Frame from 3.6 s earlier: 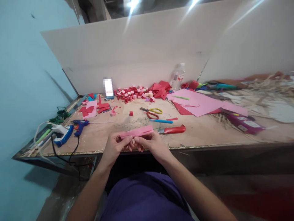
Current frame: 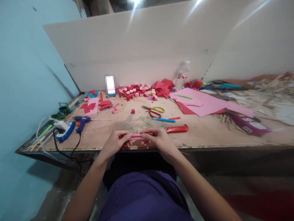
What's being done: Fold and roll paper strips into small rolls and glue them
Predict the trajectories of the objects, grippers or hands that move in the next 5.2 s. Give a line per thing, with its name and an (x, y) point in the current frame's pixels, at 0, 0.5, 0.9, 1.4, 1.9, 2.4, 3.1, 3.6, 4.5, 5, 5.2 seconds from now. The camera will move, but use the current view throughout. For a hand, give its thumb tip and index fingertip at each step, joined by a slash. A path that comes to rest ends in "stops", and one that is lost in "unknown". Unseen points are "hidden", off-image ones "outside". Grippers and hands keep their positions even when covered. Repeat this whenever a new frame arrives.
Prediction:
left hand: (134, 134)/(134, 141) (133, 136)/(134, 138) (132, 135)/(133, 137) (133, 135)/(133, 142) (132, 134)/(131, 142) (132, 133)/(131, 139) (133, 136)/(133, 141) (134, 136)/(133, 143) (135, 139)/(138, 141) stops
right hand: (140, 134)/(140, 135) (140, 137)/(138, 138) (139, 135)/(138, 138) (138, 137)/(137, 141) (138, 135)/(140, 145) (139, 132)/(141, 143) (139, 134)/(141, 144) (138, 137)/(138, 145) (138, 138)/(138, 145) (137, 141)/(136, 144) (138, 140)/(136, 142)

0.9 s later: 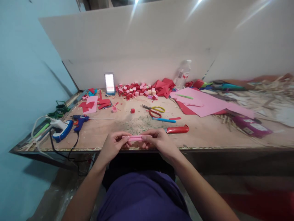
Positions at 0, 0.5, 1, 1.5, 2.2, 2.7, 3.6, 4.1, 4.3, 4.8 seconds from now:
left hand: (131, 136)/(133, 138) (133, 135)/(133, 142) (131, 134)/(131, 142) (132, 133)/(130, 139) (133, 136)/(132, 141) (134, 137)/(132, 144) (135, 140)/(137, 142) (134, 140)/(135, 141) (134, 141)/(134, 140) (132, 140)/(131, 143)
right hand: (139, 136)/(138, 138) (138, 137)/(137, 141) (138, 136)/(140, 146) (139, 133)/(141, 144) (139, 135)/(141, 144) (138, 138)/(138, 145) (138, 139)/(138, 145) (137, 142)/(135, 145) (138, 141)/(136, 143) (139, 141)/(138, 143)

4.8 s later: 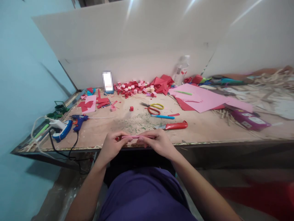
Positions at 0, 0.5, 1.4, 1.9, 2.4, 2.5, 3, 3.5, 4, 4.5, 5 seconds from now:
pink paper strip: (136, 137) (139, 131) (138, 132) (138, 132) (138, 132) (138, 132) (135, 135) (135, 136) (136, 140) (138, 141) (138, 139)
left hand: (132, 137)/(131, 140) (127, 132)/(127, 132) (128, 131)/(125, 134) (126, 129)/(124, 134) (128, 130)/(127, 136) (129, 130)/(127, 135) (129, 133)/(128, 135) (130, 134)/(129, 136) (132, 140)/(134, 138) (134, 140)/(137, 141) (136, 140)/(137, 140)
right hand: (138, 138)/(137, 141) (142, 132)/(141, 132) (141, 132)/(139, 133) (141, 131)/(139, 133) (141, 131)/(140, 132) (141, 132)/(139, 130) (137, 135)/(136, 137) (135, 138)/(134, 141) (140, 139)/(137, 142) (141, 141)/(142, 143) (142, 139)/(144, 143)

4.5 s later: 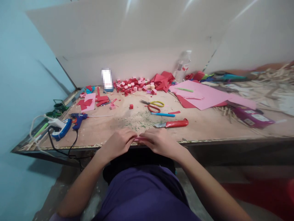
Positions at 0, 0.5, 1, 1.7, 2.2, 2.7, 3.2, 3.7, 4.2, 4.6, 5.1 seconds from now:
pink paper strip: (138, 139) (138, 137) (137, 135) (136, 135) (136, 136) (139, 139) (139, 139) (134, 134) (134, 131) stops
left hand: (134, 138)/(137, 139) (136, 139)/(136, 138) (135, 136)/(136, 133) (135, 134)/(134, 136) (133, 132)/(132, 138) (131, 131)/(131, 133) (132, 130)/(132, 133) (127, 127)/(127, 131) (127, 128)/(127, 134) (130, 131)/(132, 130) (131, 131)/(131, 130)
right hand: (141, 140)/(142, 141) (141, 137)/(144, 141) (140, 135)/(138, 139) (139, 134)/(138, 139) (138, 135)/(140, 142) (131, 130)/(133, 137) (130, 129)/(131, 136) (129, 132)/(134, 141) (133, 132)/(136, 138) (138, 131)/(135, 130) (138, 128)/(137, 132)

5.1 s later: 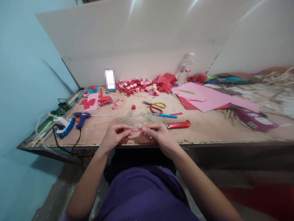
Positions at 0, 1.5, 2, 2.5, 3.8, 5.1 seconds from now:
pink paper strip: (137, 131) (137, 130) (136, 129) (137, 136) (143, 134) (135, 133)
left hand: (133, 131)/(133, 131) (134, 131)/(133, 136) (133, 130)/(133, 135) (136, 136)/(139, 139) (134, 135)/(136, 138) (134, 133)/(134, 135)
right hand: (141, 129)/(139, 133) (141, 130)/(139, 133) (141, 129)/(140, 135) (140, 137)/(138, 139) (155, 133)/(153, 138) (138, 135)/(135, 137)

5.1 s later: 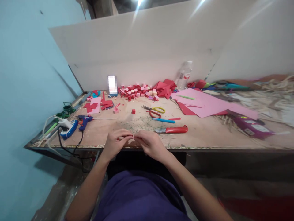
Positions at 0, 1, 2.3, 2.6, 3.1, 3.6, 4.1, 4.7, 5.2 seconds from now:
pink paper strip: (134, 136) (134, 138) (134, 142) (134, 142) stops
left hand: (132, 136)/(133, 138) (132, 140)/(134, 140) (134, 144)/(134, 144) (134, 144)/(134, 145) (133, 142)/(132, 144) (133, 144)/(132, 144) (132, 141)/(130, 140) (131, 140)/(134, 141) (133, 141)/(134, 140)

